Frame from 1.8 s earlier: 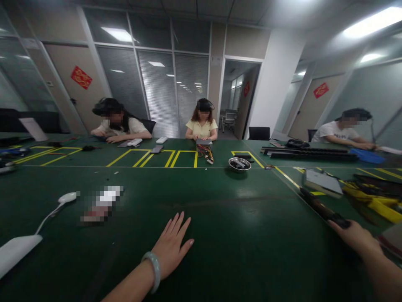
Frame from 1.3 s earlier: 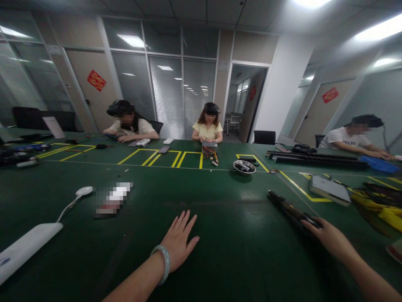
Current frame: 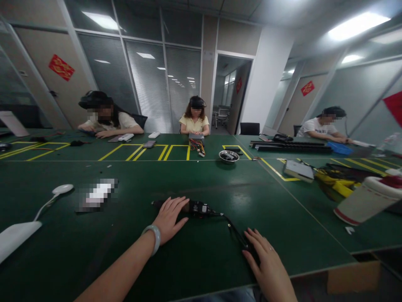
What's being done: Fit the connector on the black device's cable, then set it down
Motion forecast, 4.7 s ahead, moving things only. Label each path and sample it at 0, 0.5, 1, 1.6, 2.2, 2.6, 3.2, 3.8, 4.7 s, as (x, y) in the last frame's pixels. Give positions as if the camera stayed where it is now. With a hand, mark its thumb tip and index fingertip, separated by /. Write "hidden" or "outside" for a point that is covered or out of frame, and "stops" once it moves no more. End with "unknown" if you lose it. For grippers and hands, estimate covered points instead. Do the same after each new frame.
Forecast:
black electric screwdriver with cable: (183, 208) (184, 206) (183, 208) (176, 215) (177, 203) stops
left hand: (186, 217)/(188, 200) (185, 216)/(189, 200) (184, 216)/(187, 201) (183, 220)/(188, 209) (189, 207)/(191, 195) (206, 201)/(208, 198) stops
right hand: (246, 248)/(245, 230) (246, 249)/(243, 232) (248, 247)/(242, 232) (236, 218)/(236, 221) (215, 205)/(213, 208) stops

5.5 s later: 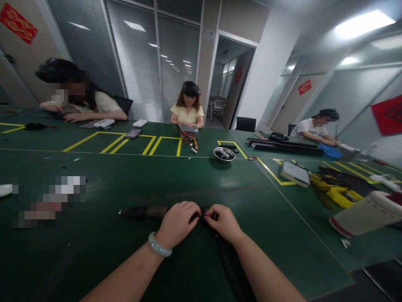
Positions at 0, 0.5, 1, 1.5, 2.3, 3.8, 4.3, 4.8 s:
right hand: (207, 218)/(207, 218) (207, 219)/(206, 219) (207, 219)/(206, 219) (206, 218)/(206, 219) (206, 219)/(205, 219) (208, 219)/(207, 219) (209, 224)/(206, 220) (209, 231)/(206, 230)

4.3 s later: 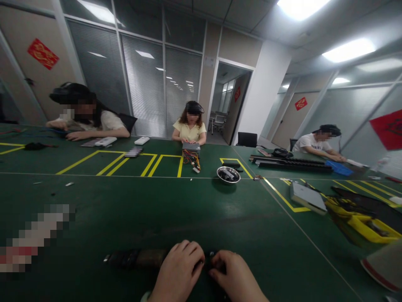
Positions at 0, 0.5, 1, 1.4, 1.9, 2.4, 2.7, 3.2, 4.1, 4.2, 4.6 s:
right hand: (215, 273)/(212, 268) (216, 286)/(212, 284) (216, 279)/(213, 278) (217, 255)/(215, 259) (214, 256)/(213, 259) (209, 259)/(209, 260) (207, 263)/(206, 263) (209, 266)/(209, 271) (208, 263)/(210, 266) (209, 264)/(210, 267) (212, 262)/(212, 265)

